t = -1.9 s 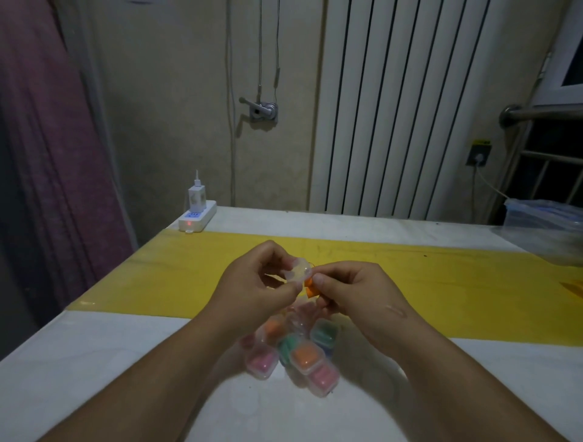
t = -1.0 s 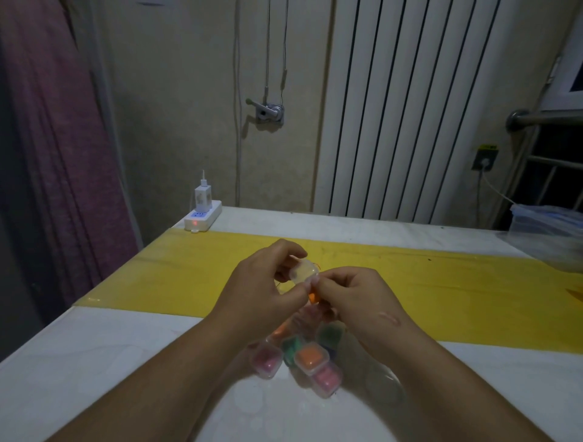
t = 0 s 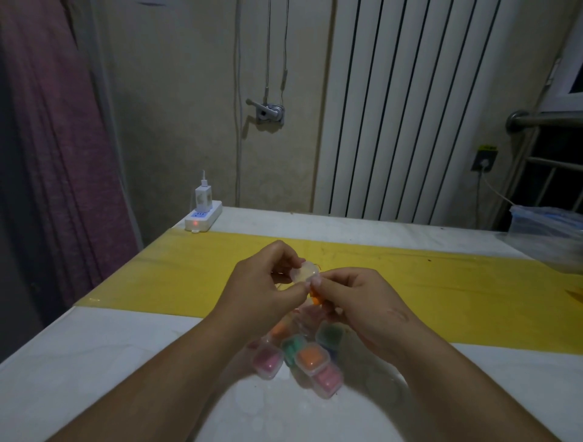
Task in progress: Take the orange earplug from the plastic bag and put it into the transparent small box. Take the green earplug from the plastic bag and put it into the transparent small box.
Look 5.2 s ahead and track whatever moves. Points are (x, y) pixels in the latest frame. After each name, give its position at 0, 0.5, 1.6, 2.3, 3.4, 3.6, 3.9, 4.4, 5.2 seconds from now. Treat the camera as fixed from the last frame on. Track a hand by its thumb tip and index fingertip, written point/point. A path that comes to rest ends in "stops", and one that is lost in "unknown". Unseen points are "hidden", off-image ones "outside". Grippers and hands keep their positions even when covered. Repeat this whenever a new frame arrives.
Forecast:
small transparent box: (305, 273) (299, 277) (297, 275) (300, 275) (312, 271) (329, 262) (331, 270) (287, 317) (284, 333)
pair of orange earplugs: (315, 297) (323, 299) (340, 256) (311, 273) (312, 271) (328, 264) (330, 270) (288, 318) (284, 333)
clear plastic zip bag: hidden hidden hidden hidden hidden (284, 278) (284, 278) (284, 278) (272, 272)
left hand: (312, 282)/(302, 271) (294, 282)/(306, 264) (299, 288)/(302, 262) (308, 290)/(306, 261) (308, 278)/(311, 255) (276, 245)/(286, 233) (233, 226)/(262, 236) (235, 228)/(261, 238) (247, 259)/(235, 263)
right hand: (311, 279)/(304, 292) (316, 282)/(310, 287) (343, 255)/(346, 249) (313, 271)/(311, 267) (319, 261)/(311, 264) (329, 259)/(332, 256) (332, 265)/(332, 261) (287, 303)/(295, 298) (307, 281)/(285, 275)

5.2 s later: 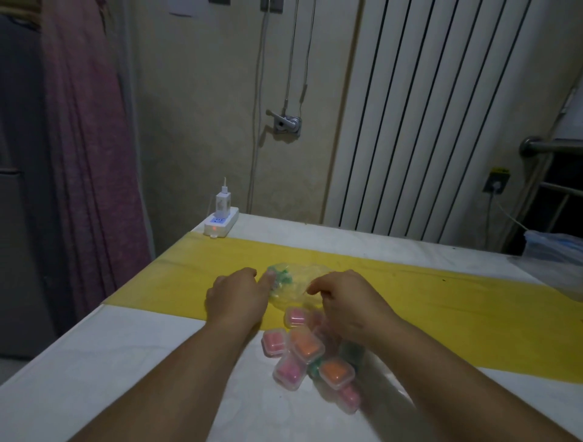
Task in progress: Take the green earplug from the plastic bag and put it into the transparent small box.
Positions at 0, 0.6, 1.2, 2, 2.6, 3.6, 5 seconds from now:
clear plastic zip bag: (296, 283) (296, 273) (306, 268) (307, 270) (309, 272) (312, 270) (299, 282)
left hand: (269, 268)/(255, 271) (273, 283)/(271, 247) (282, 272)/(282, 253) (282, 281)/(286, 257) (287, 290)/(297, 262) (297, 282)/(297, 268) (278, 263)/(268, 258)
right hand: (328, 294)/(305, 287) (308, 265)/(299, 273) (324, 277)/(301, 265) (312, 276)/(297, 277) (299, 271)/(297, 275) (297, 268)/(300, 268) (345, 264)/(344, 256)

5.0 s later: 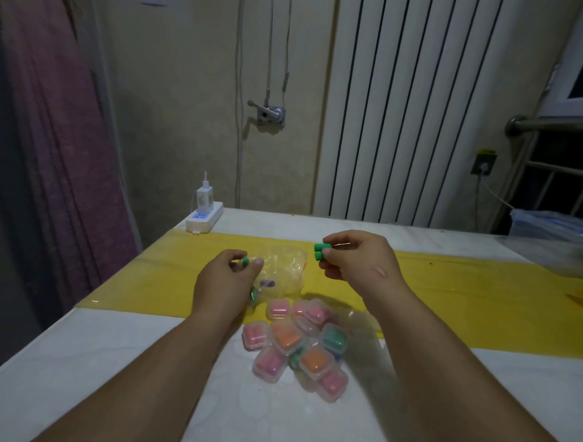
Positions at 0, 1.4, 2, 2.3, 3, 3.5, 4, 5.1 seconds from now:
clear plastic zip bag: (277, 272) (288, 252) stops
pair of green earplugs: (322, 252) (362, 275) (319, 284) (315, 282) (308, 290) (316, 290) (317, 288) (303, 276)
left hand: (258, 255)/(248, 251) (366, 340)/(373, 319) (298, 282)/(304, 252) (301, 283)/(291, 264) (303, 275)/(297, 261) (285, 255)/(292, 245) (305, 291)/(308, 262) (304, 291)/(301, 262)
right hand: (326, 252)/(324, 244) (369, 273)/(363, 266) (323, 268)/(314, 275) (319, 269)/(310, 273) (301, 270)/(298, 278) (314, 277)/(307, 281) (315, 273)/(310, 284) (310, 269)/(305, 266)

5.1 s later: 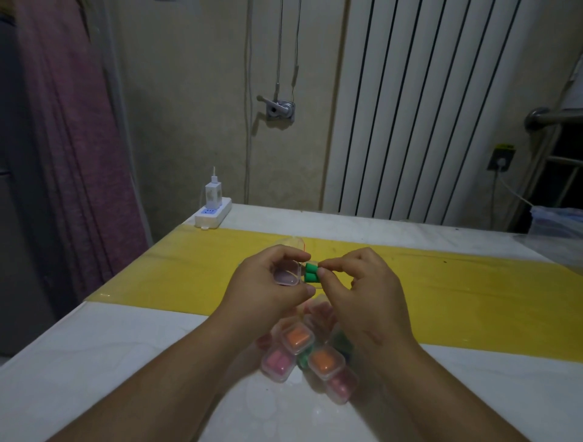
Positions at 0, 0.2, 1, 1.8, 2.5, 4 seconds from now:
clear plastic zip bag: (291, 243) (291, 243) (291, 243) (291, 243) (278, 265) (302, 273)
pair of green earplugs: (312, 272) (314, 276) (314, 265) (299, 288) (290, 313) (290, 313)
small transparent box: (300, 273) (301, 275) (313, 266) (299, 287) (290, 312) (290, 312)
left hand: (313, 288)/(311, 258) (315, 291)/(313, 259) (304, 272)/(297, 261) (267, 256)/(270, 252) (259, 266)/(245, 260) (280, 266)/(288, 255)
right hand: (319, 266)/(314, 262) (322, 269)/(328, 264) (330, 261)/(321, 255) (298, 279)/(304, 275) (332, 262)/(323, 258) (307, 260)/(307, 284)

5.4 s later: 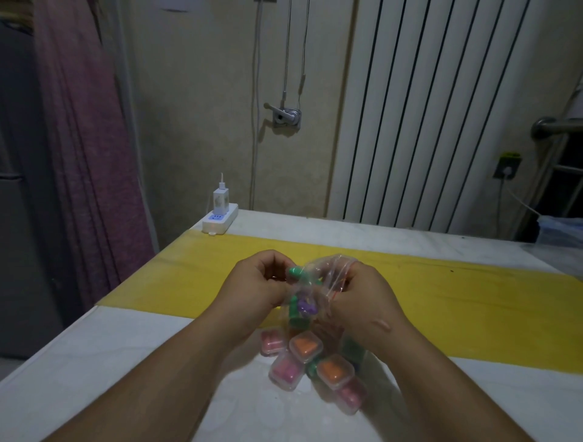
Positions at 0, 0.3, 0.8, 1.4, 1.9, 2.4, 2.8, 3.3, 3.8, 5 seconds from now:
clear plastic zip bag: (317, 286) (316, 285) (317, 284) (319, 282) (320, 282) (314, 285) (316, 280) (308, 270) (285, 280) (300, 255)
pair of green earplugs: hidden hidden (310, 276) (308, 271) (315, 271) (312, 277) (320, 271) (333, 263) (337, 265) (319, 280)
left hand: (295, 291)/(297, 276) (293, 289)/(293, 277) (299, 289)/(299, 276) (302, 288)/(300, 271) (294, 289)/(298, 273) (284, 287)/(290, 275) (292, 284)/(297, 265) (276, 259)/(276, 256) (258, 255)/(253, 245) (303, 269)/(302, 267)
right hand: (303, 285)/(305, 278) (308, 288)/(305, 276) (305, 283)/(308, 274) (304, 280)/(309, 273) (303, 279)/(311, 270) (309, 291)/(302, 272) (326, 285)/(311, 270) (336, 273)/(328, 259) (343, 269)/(337, 258) (324, 276)/(322, 272)

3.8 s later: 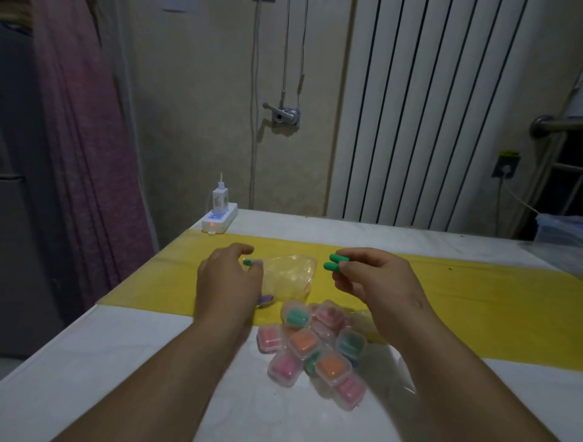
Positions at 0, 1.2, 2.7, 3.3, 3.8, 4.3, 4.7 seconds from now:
clear plastic zip bag: (283, 278) (298, 254) stops
pair of green earplugs: (335, 262) (317, 278) (353, 277) (314, 294) (321, 294) stops
small transparent box: hidden hidden (322, 274) (304, 271) (310, 275) (303, 279) (306, 274)
left hand: (256, 253)/(252, 244) (302, 267)/(300, 265) (331, 296)/(319, 268) (313, 282)/(300, 265) (317, 278)/(305, 246) (317, 292)/(303, 273) (312, 282)/(306, 272)
right hand: (341, 267)/(335, 256) (322, 274)/(320, 270) (359, 265)/(350, 269) (311, 278)/(305, 283) (316, 279)/(315, 293) (314, 276)/(313, 295) (313, 276)/(311, 286)

